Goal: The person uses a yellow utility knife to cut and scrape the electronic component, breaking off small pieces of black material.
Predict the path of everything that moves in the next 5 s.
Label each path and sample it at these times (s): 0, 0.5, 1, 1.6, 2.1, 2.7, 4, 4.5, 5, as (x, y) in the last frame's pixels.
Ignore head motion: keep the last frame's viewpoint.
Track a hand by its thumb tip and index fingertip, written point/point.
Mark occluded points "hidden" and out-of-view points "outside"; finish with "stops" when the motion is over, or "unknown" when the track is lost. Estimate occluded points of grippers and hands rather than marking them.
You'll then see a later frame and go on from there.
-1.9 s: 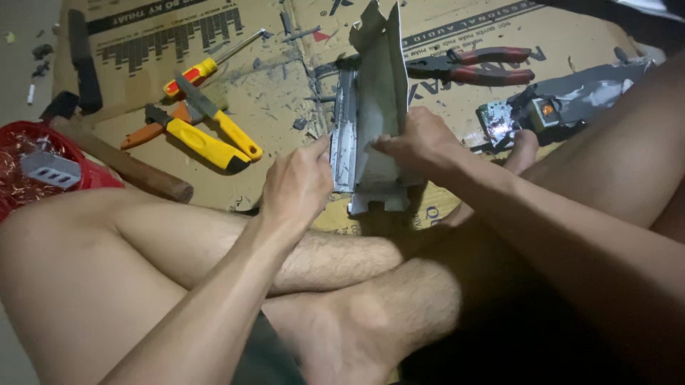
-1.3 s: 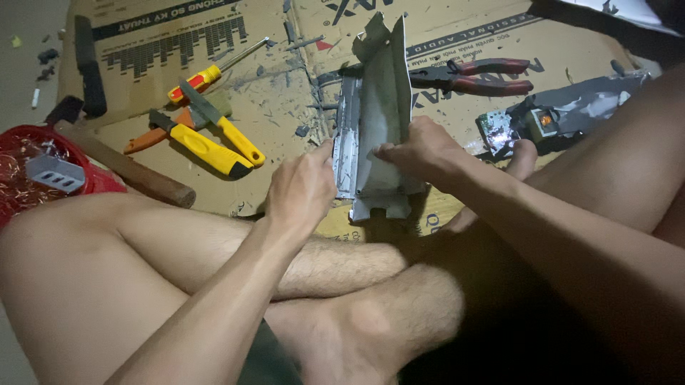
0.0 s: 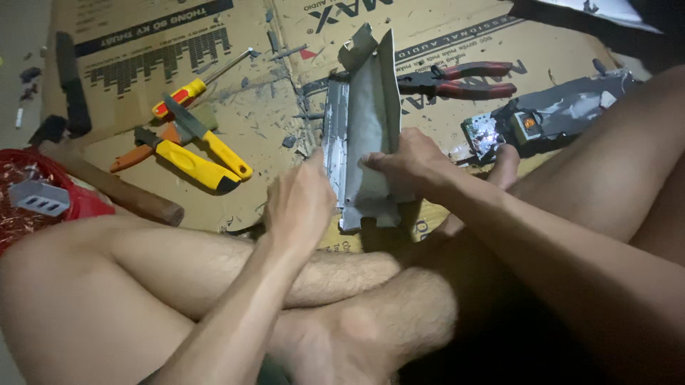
bent gray metal casing: (363, 130) (363, 130) (363, 129) (362, 127) (362, 128) (370, 128) (357, 149) stops
yellow utility knife: (320, 153) (326, 145) (323, 151) (322, 152) (321, 145) (317, 174) (306, 167) (309, 168) (312, 166)
left hand: (318, 188)/(320, 159) (327, 169)/(332, 154) (319, 177)/(321, 155) (317, 170)/(319, 153) (320, 160)/(326, 152) (328, 172)/(322, 173) (300, 187)/(303, 172) (304, 192)/(310, 173) (313, 192)/(312, 171)
right hand: (370, 159)/(390, 154) (368, 163)/(388, 155) (372, 155)/(391, 147) (371, 157)/(391, 148) (370, 165)/(388, 155) (349, 142)/(353, 126) (364, 151)/(385, 147) (363, 159)/(379, 151) (363, 152)/(378, 145)

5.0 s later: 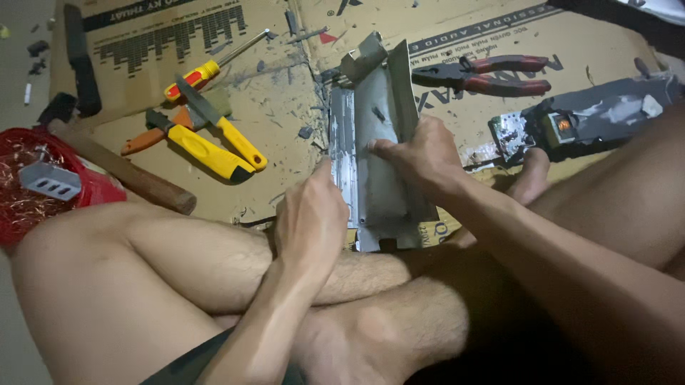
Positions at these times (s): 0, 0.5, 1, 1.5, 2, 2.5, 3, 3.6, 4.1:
yellow utility knife: (327, 163) (325, 160) (326, 160) (328, 152) (323, 143) (327, 141) (330, 138) stops
left hand: (328, 190)/(327, 166) (320, 183)/(320, 160) (317, 183)/(322, 164) (328, 181)/(330, 158) (322, 167)/(325, 149) (324, 158)/(330, 158) (327, 155)/(329, 143) (325, 137)/(330, 140) (327, 145)/(331, 138)

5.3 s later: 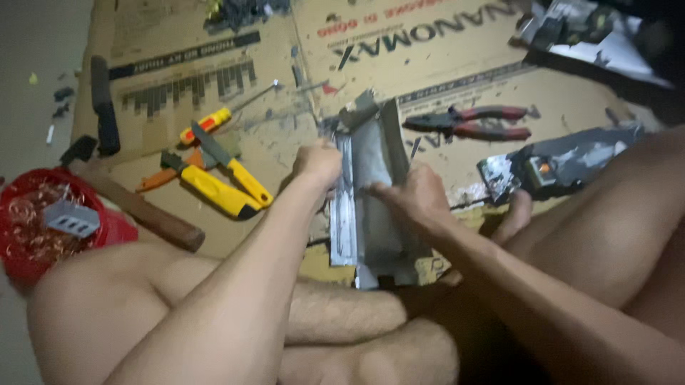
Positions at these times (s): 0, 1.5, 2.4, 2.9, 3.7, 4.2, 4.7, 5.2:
left hand: (330, 148)/(330, 146) (320, 147)/(319, 142) (287, 150)/(295, 158) (331, 233)/(337, 218) (333, 238)/(334, 219) (338, 224)/(337, 207) (334, 225)/(337, 212) (332, 226)/(333, 210)

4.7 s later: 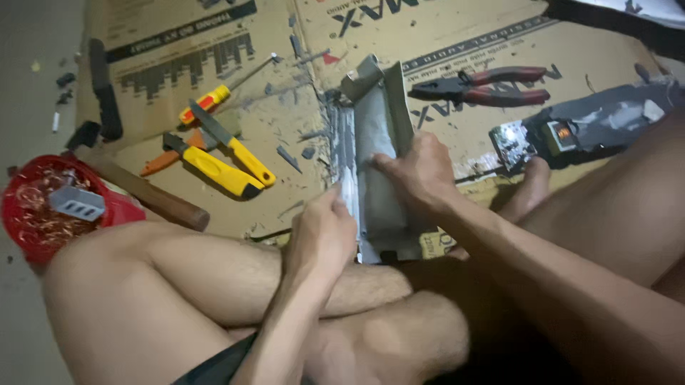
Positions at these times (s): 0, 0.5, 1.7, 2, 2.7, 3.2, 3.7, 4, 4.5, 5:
yellow utility knife: (340, 186) (339, 189) (337, 173) (341, 165) (339, 182) (333, 187) (328, 183) (328, 175) (332, 174) (328, 157)
left hand: (338, 199)/(342, 186) (336, 199)/(337, 184) (337, 183)/(336, 169) (339, 176)/(343, 165) (336, 192)/(337, 179) (334, 193)/(340, 178) (333, 187)/(336, 189) (329, 184)/(331, 191) (327, 189)/(333, 188) (333, 177)/(337, 168)
right hand: (384, 156)/(401, 150) (384, 161)/(399, 157) (383, 157)/(400, 157) (383, 161)/(401, 157) (385, 159)/(402, 160) (382, 159)/(398, 160) (383, 155)/(399, 152) (371, 169)/(394, 164) (379, 160)/(396, 167) (370, 166)/(406, 151)

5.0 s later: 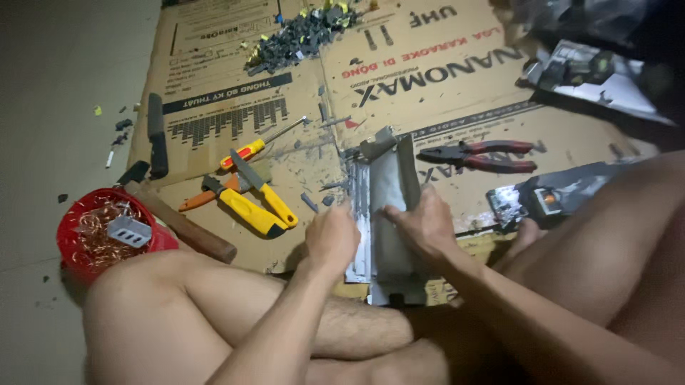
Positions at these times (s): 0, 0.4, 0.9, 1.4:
bent gray metal casing: (386, 212) (405, 188) (399, 198) (384, 167)
yellow utility knife: (346, 203) (388, 206) (354, 212) (315, 161)
left hand: (349, 221)/(352, 213) (386, 230)/(387, 206) (361, 220)/(358, 205) (320, 187)/(328, 182)
right hand: (381, 212)/(412, 200) (414, 207)/(433, 188) (418, 195)/(431, 191) (392, 169)/(417, 154)

